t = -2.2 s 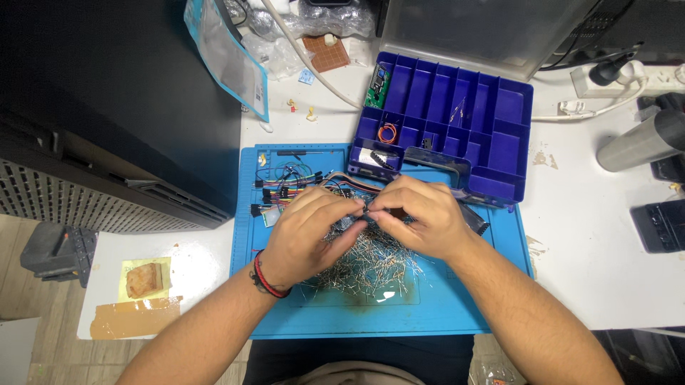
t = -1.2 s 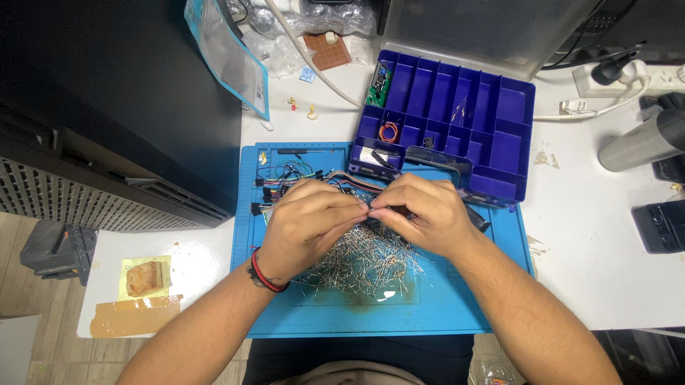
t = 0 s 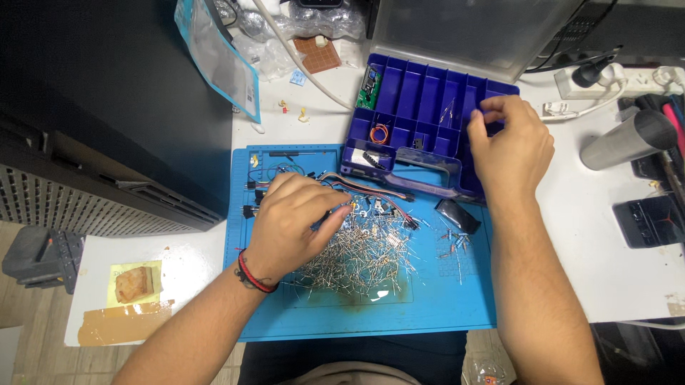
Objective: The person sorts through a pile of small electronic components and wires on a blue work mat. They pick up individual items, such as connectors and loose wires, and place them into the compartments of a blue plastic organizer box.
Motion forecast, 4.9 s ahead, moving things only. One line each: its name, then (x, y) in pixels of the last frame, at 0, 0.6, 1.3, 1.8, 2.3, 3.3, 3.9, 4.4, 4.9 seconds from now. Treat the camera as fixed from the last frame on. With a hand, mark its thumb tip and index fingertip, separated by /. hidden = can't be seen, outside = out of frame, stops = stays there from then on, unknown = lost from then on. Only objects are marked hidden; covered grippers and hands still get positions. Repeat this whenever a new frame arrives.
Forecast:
small metal connector: hidden hidden hidden hidden hidden hidden hidden (345, 203) (365, 156)
resistor with long leads: hidden hidden hidden hidden hidden (336, 199) (326, 194) stops
left hand: (347, 206)/(349, 199) (327, 196)/(340, 188) (326, 230)/(333, 217) (352, 226)/(338, 209) (342, 218)/(336, 219) (331, 197)/(330, 202) (321, 191)/(321, 199) (312, 185)/(313, 195) (315, 187)/(315, 195)
right hand: (479, 114)/(485, 107) (436, 148)/(435, 138) (385, 187)/(382, 184) (378, 188)/(374, 185) (368, 200)/(364, 191) (363, 210)/(367, 195) (344, 221)/(347, 199) (352, 212)/(348, 201) (374, 155)/(372, 154)

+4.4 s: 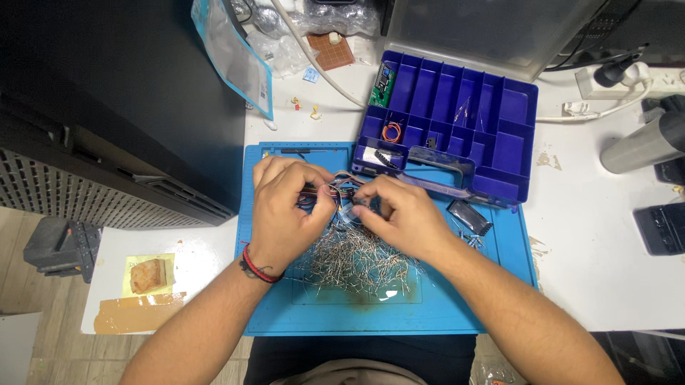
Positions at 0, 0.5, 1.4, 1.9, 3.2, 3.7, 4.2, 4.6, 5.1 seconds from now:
small metal connector: (355, 201) (377, 154) (369, 151) (372, 158) stops
resistor with long leads: (332, 186) (332, 188) (335, 190) (353, 198) (364, 205) stops
left hand: (323, 183)/(324, 192) (326, 185)/(326, 192) (332, 190)/(332, 196) (345, 198)/(344, 203) (357, 209)/(361, 202) stops
right hand: (362, 211)/(358, 199) (386, 154)/(384, 153) (386, 156)/(379, 153) (358, 198)/(355, 192) (369, 203)/(369, 193) (368, 199)/(370, 185) stops

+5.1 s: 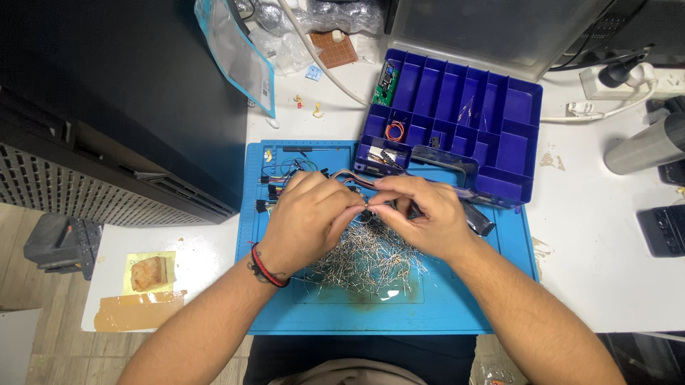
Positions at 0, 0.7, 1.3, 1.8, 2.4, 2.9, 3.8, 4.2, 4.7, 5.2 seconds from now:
resistor with long leads: (367, 204) (367, 202) (474, 100) (454, 103) stops
white jumper wire: hidden hidden hidden hidden hidden (364, 198) (432, 183) (382, 205) (358, 189) (403, 204)
left hand: (361, 206)/(362, 202) (358, 205)/(361, 195) (352, 199)/(352, 176) (347, 218)/(355, 212) (355, 210)/(352, 209) (355, 200)/(356, 192) (364, 231)/(371, 231) (383, 270)/(394, 278) (321, 187)/(321, 167) (373, 280)/(374, 279)
right hand: (375, 201)/(373, 184) (374, 196)/(370, 201) (480, 105)/(486, 97) (426, 150)/(424, 135) (395, 185)/(388, 176) (372, 196)/(365, 196) (479, 158)/(478, 155) (395, 175)/(393, 176) (368, 202)/(367, 205) (453, 144)/(449, 145)

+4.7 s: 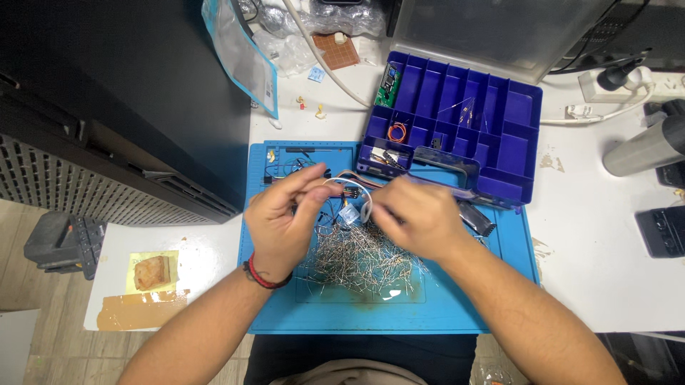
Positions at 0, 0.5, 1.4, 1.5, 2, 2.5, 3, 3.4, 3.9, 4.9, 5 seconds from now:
white jumper wire: (362, 188) (407, 204) (396, 222) (395, 217) (354, 201) (371, 196) (370, 206) stops
left hand: (326, 186)/(326, 166) (378, 277)/(379, 277) (361, 206)/(377, 194) (364, 217)/(383, 209) (355, 212)/(371, 199) (361, 206)/(381, 196) (363, 210)/(380, 208) (365, 218)/(360, 210) (365, 206)/(374, 202) (363, 201)/(371, 195) (363, 200)/(372, 194)
right hand: (371, 201)/(370, 205) (456, 145)/(452, 145) (425, 225)/(424, 237) (437, 207)/(434, 218) (367, 212)/(374, 211) (378, 197)/(378, 199) (373, 202)/(371, 202) (377, 204)/(376, 207) (380, 200)/(377, 198) (376, 211)/(378, 197) (370, 218)/(377, 197)

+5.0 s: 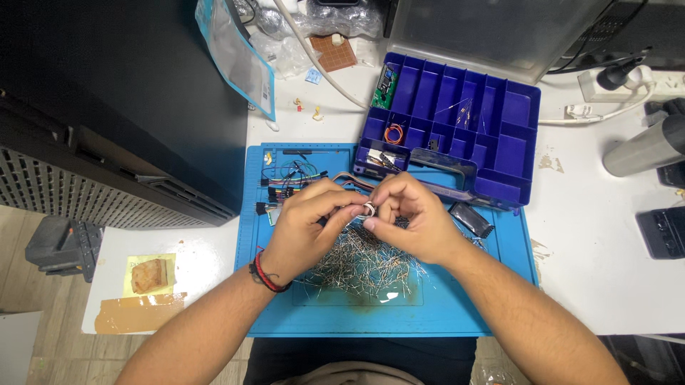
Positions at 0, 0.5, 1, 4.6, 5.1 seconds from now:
white jumper wire: (369, 209) (371, 205) (377, 187) (390, 129) (390, 129)
left hand: (358, 204)/(368, 197) (361, 206)/(372, 196) (361, 206)/(364, 181) (347, 197)/(351, 179) (344, 194)/(348, 179)
right hand: (366, 220)/(374, 200) (376, 203)/(377, 195) (388, 180)/(386, 179) unknown

